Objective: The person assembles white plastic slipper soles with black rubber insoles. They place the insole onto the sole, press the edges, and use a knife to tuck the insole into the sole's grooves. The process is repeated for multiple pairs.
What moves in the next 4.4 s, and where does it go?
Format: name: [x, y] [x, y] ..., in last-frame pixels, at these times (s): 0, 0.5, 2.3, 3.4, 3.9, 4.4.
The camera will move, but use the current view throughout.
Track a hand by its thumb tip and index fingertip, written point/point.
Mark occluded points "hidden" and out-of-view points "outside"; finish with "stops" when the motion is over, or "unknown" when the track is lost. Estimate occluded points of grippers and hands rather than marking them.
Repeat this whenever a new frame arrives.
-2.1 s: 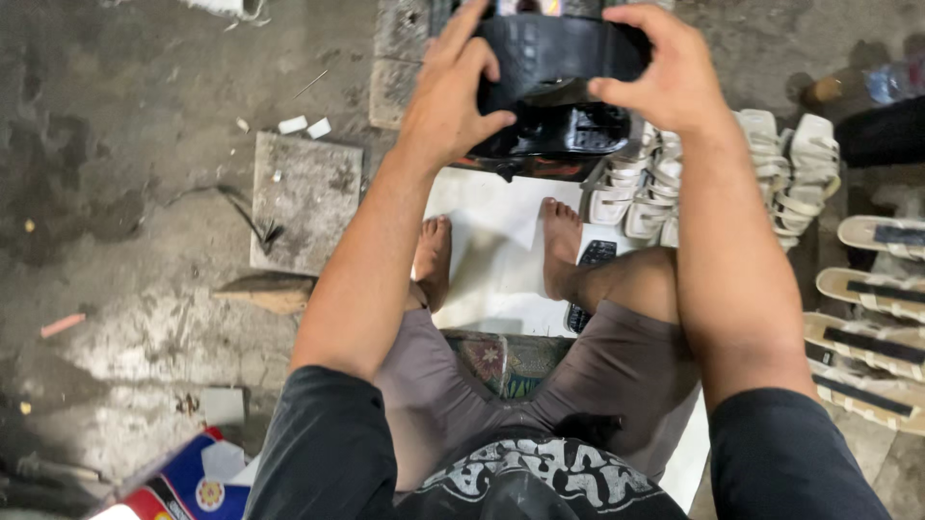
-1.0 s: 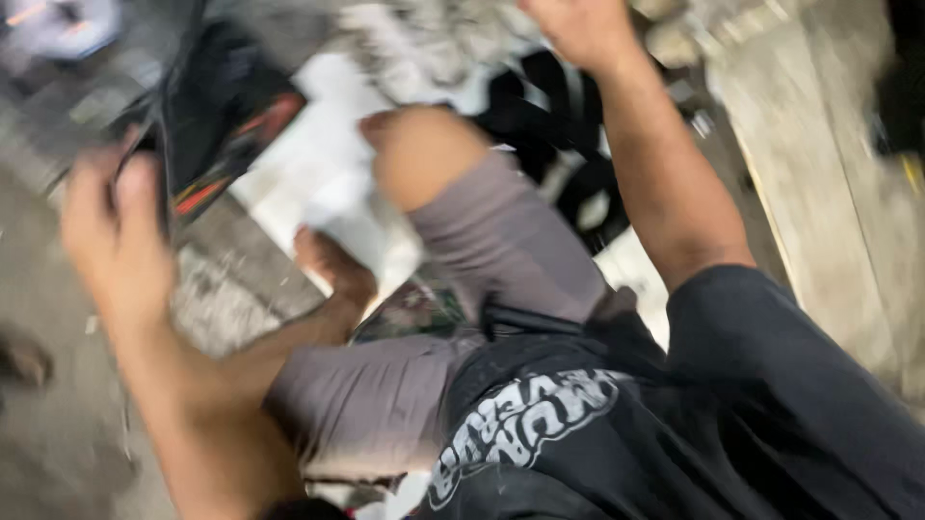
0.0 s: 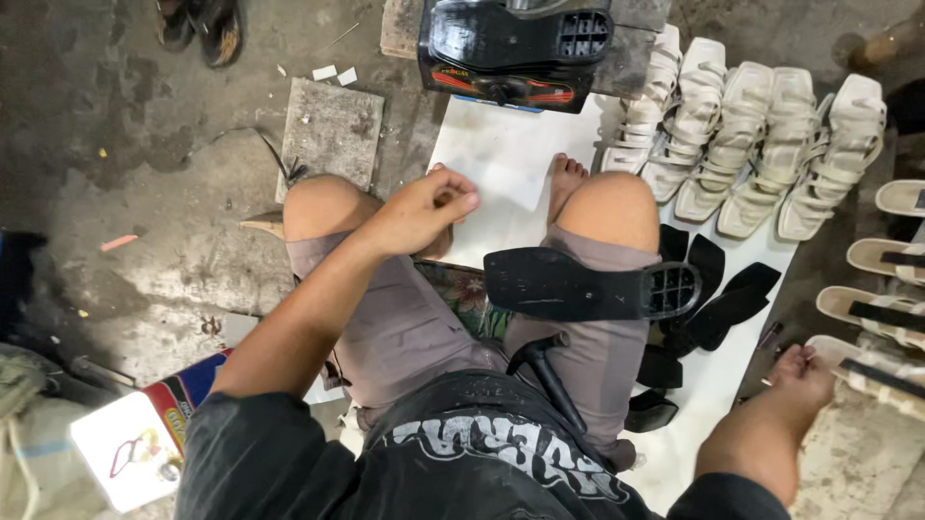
white strappy sandal: [874, 378] [744, 341] hidden [566, 171] [527, 229] [496, 310]
left hand: [475, 200]/[473, 195] [628, 269]/[680, 304] [565, 156]/[547, 94] [488, 135]/[467, 62] [474, 169]/[463, 128] [464, 249]/[468, 205]
right hand: [822, 336]/[816, 328] [776, 267]/[827, 250] outside [617, 257]/[591, 256] [571, 316]/[564, 315] [630, 267]/[638, 260]

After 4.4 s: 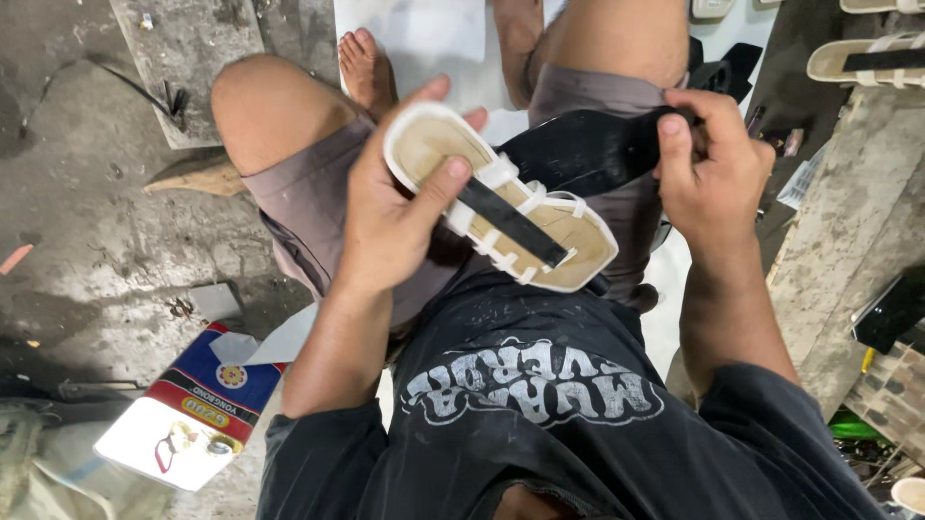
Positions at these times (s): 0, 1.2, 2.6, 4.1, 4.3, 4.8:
black rubber sole: [600, 152] [539, 260] [508, 262] [561, 207] [551, 219] [524, 248]
white strappy sandal: [502, 202] [495, 217] [494, 214] [539, 177] [541, 173] [558, 205]
left hand: [460, 162]/[443, 95] [465, 218]/[497, 155] [518, 247]/[508, 183] [551, 234]/[501, 167] [559, 200]/[525, 111] [559, 254]/[546, 170]
right hand: [666, 110]/[673, 95] [589, 242]/[580, 200] [560, 261]/[554, 195] [607, 162]/[639, 114] [604, 170]/[651, 120] [632, 187]/[635, 166]

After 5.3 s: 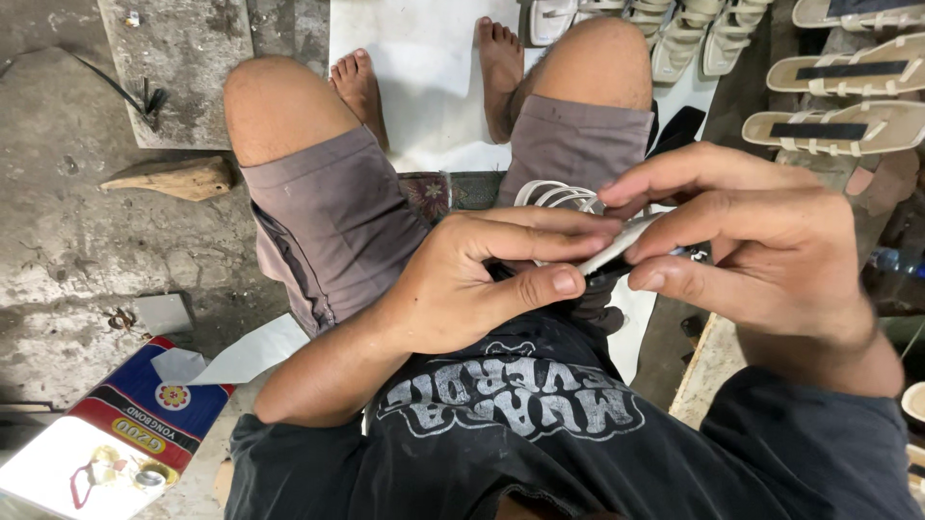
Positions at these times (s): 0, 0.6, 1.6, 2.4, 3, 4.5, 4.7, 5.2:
black rubber sole: [607, 263] [610, 247] [536, 176] [525, 178] [586, 87] [644, 196] [626, 192] [606, 177]
white strappy sandal: [593, 234] [601, 220] [533, 205] [520, 197] [556, 96] [639, 239] [630, 231] [597, 209]
left hand: [576, 283]/[601, 246] [598, 271]/[608, 219] [437, 197]/[420, 176] [594, 200]/[586, 187] [562, 305]/[576, 299] [596, 319]/[565, 245] [578, 282]/[540, 214] [582, 235]/[569, 187]
right hand: [640, 273]/[639, 247] [625, 254]/[640, 216] [598, 209]/[616, 165] [625, 206]/[619, 173] [710, 159]/[700, 119] [622, 317]/[609, 260] [609, 263]/[615, 198] [582, 220]/[590, 182]

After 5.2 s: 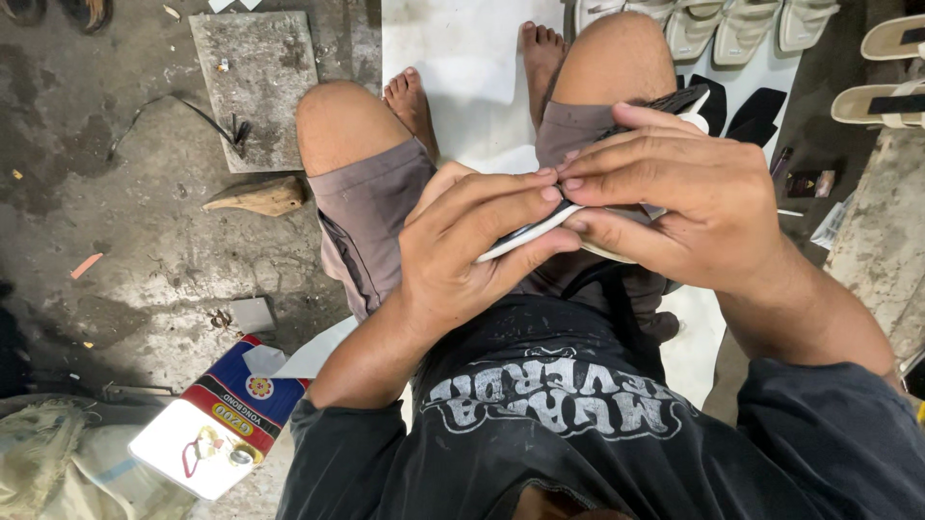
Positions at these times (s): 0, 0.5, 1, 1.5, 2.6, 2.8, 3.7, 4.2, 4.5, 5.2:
black rubber sole: [593, 181] [594, 177] [590, 203] [588, 199] hidden hidden [492, 240] [516, 248] [522, 252] [519, 257]
white strappy sandal: [585, 214] [590, 231] [590, 239] [594, 246] [527, 189] [524, 191] [473, 242] [499, 248] [505, 253] [501, 259]
black-handled hand tool: hidden hidden hidden hidden hidden hidden hidden [638, 300] [598, 307] [594, 291]
left hand: [573, 240]/[548, 194] [545, 254]/[554, 224] [522, 297]/[552, 230] [516, 295]/[550, 230] [477, 172]/[493, 153] [474, 164]/[488, 145] [496, 234]/[445, 130] [510, 312]/[492, 171] [522, 309]/[495, 177] [510, 312]/[506, 213]
right hand: [574, 225]/[579, 187] [564, 262]/[587, 231] [607, 260]/[640, 231] [612, 255]/[641, 220] [565, 226]/[555, 221] [560, 229]/[552, 224] [591, 321]/[585, 268] [597, 307]/[600, 282] [550, 310]/[554, 295] [549, 321]/[548, 305]

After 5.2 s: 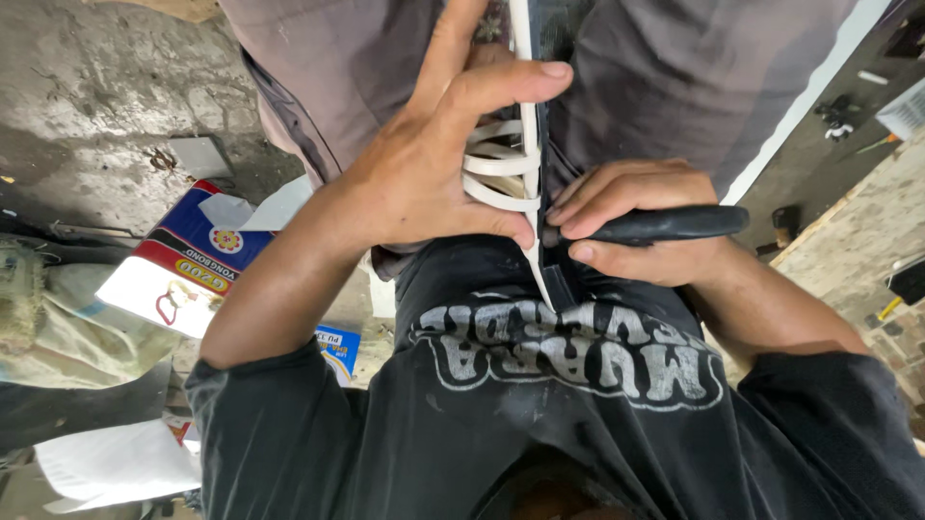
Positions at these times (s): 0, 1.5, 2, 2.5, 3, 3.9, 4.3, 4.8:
black rubber sole: [549, 166] [547, 147] [579, 112] [576, 116] [605, 145] [644, 168] [574, 207] [561, 233]
white strappy sandal: [520, 166] [513, 152] [538, 118] [537, 115] [560, 151] [603, 152] [539, 191] [531, 212]
black-handled hand tool: [650, 225] [688, 153] [747, 120] [727, 138] [776, 197] [882, 267] [697, 240] [682, 272]
left hand: [522, 240]/[543, 91] [528, 169]/outside [550, 150]/outside [567, 175]/outside [596, 189]/outside [614, 232]/outside [563, 262]/[601, 143] [563, 286]/[605, 217]
right hand: [573, 255]/[576, 233] [593, 171]/[602, 144] [635, 152]/[647, 119] [627, 169]/[633, 140] [651, 205]/[667, 170] [705, 257]/[732, 215] [618, 259]/[622, 235] [613, 286]/[618, 268]

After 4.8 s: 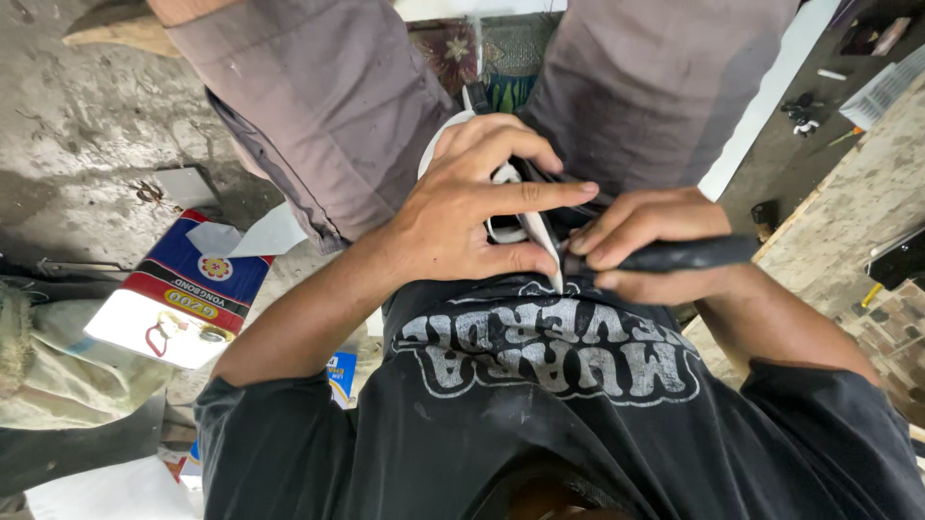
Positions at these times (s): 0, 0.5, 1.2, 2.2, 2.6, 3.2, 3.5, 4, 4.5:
black rubber sole: [543, 224] [561, 234] [512, 133] [539, 145] [539, 149] [555, 167] [580, 177] [578, 175] [551, 150]
white strappy sandal: [513, 205] [522, 210] [490, 144] [519, 158] [517, 162] [528, 175] [551, 179] [548, 180] [527, 160]
black-handled hand tool: [665, 256] [676, 232] [638, 275] [682, 236] [671, 259] [685, 260] [705, 264] [707, 245] [680, 222]
left hand: [549, 277]/[585, 205] [563, 269]/[596, 201] [510, 196]/outside [543, 244]/[510, 41] [548, 274]/[503, 58] [550, 270]/[548, 116] [561, 277]/[581, 128] [561, 262]/[574, 133] [544, 237]/[541, 70]
right hand: [599, 275]/[603, 256] [607, 268]/[605, 248] [560, 281]/[595, 223] [609, 265]/[611, 241] [606, 282]/[610, 258] [613, 286]/[615, 259] [614, 297]/[618, 273] [614, 273]/[616, 249] [610, 253]/[606, 231]

